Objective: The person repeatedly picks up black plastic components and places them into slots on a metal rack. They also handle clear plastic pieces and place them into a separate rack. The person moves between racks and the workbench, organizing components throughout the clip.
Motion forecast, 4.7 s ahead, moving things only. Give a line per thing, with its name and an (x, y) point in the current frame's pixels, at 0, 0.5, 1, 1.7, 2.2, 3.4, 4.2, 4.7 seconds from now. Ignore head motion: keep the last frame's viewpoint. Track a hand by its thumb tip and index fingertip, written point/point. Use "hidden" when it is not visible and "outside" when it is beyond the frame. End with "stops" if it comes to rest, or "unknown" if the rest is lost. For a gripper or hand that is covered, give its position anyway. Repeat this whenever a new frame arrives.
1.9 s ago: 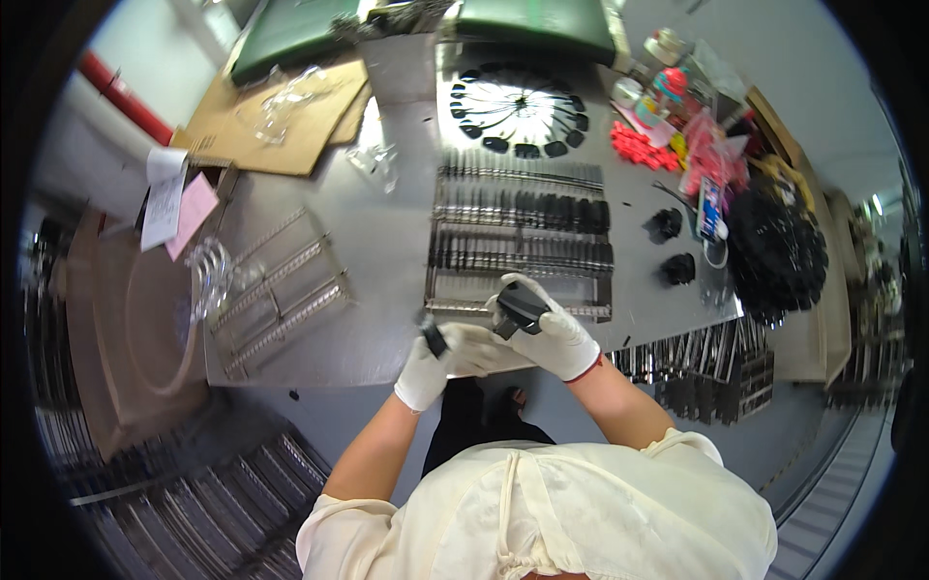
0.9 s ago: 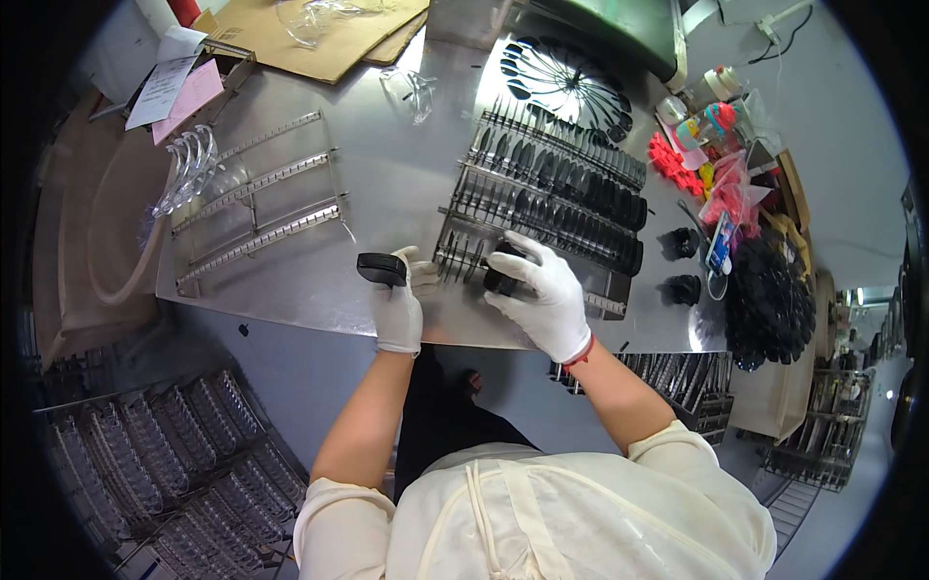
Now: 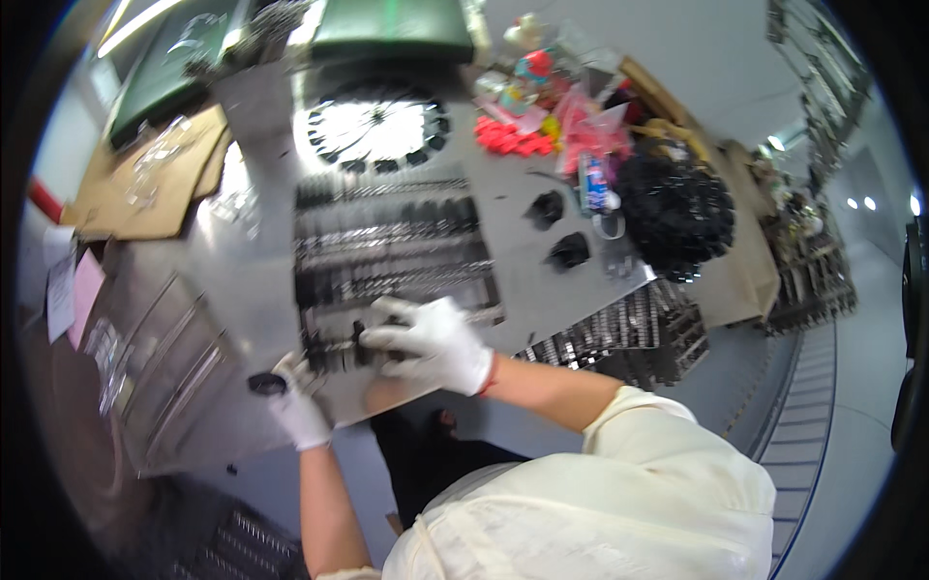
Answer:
stack of black plastic lenses: (267, 384) (266, 436) (444, 381) (438, 323) (487, 309) hidden hidden hidden
left hand: (280, 364)/(292, 355) (278, 398)/(284, 380) (444, 417)/(452, 411) (363, 360)/(334, 299) (382, 361)/(362, 297) (227, 73)/(214, 68) (127, 310)/(130, 307) (131, 301)/(145, 308)
right hand: (395, 368)/(373, 337) (425, 363)/(404, 306) (461, 396)/(430, 349) (441, 345)/(428, 330) (491, 341)/(476, 302) (486, 337)/(496, 333) (476, 331)/(483, 323) (495, 323)/(498, 315)

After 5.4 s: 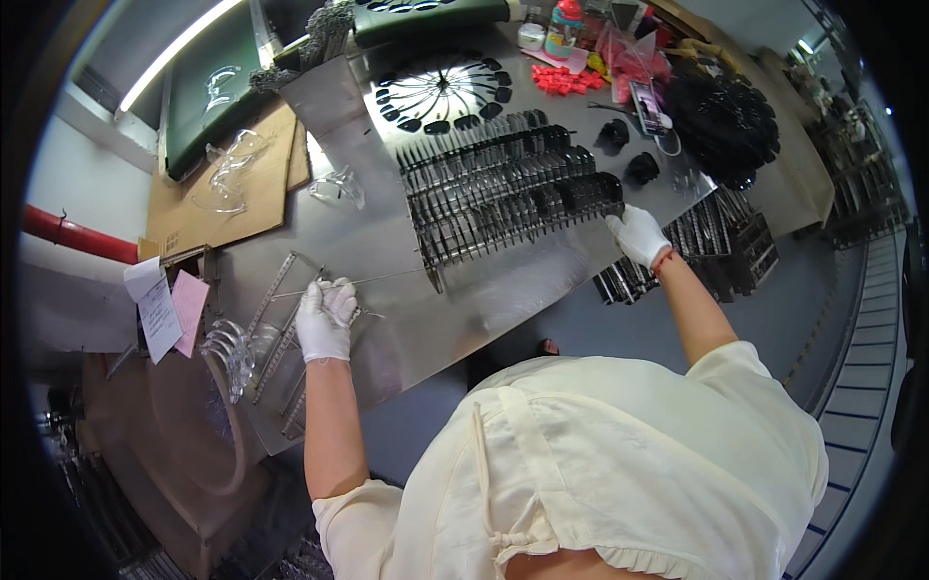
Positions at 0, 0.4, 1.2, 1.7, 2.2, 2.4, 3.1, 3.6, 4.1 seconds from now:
metal slotted rack with black lenses: (501, 193) (506, 194) (498, 197) (494, 193) (488, 203) (488, 199) (469, 222) (474, 214) (518, 183)
thin metal rod: (345, 284) (353, 283) (398, 270) hidden hidden hidden hidden hidden hidden
small red plastic clip: hidden hidden hidden hidden hidden hidden hidden (564, 117) (606, 240)
left hand: (309, 285)/(325, 285) (310, 282)/(326, 284) (311, 277)/(325, 274) (365, 254)/(372, 261) (394, 261)/(407, 269) (405, 267)/(414, 270) (404, 297)/(396, 277) (402, 280)/(401, 263) (428, 254)/(424, 224)
right hand: (608, 219)/(612, 223) (610, 219)/(616, 226) (598, 226)/(604, 230) (593, 225)/(595, 226) (577, 245)/(586, 247) (575, 253)/(580, 253) (532, 91)/(534, 91) (561, 118)/(557, 114) (588, 242)/(584, 228)

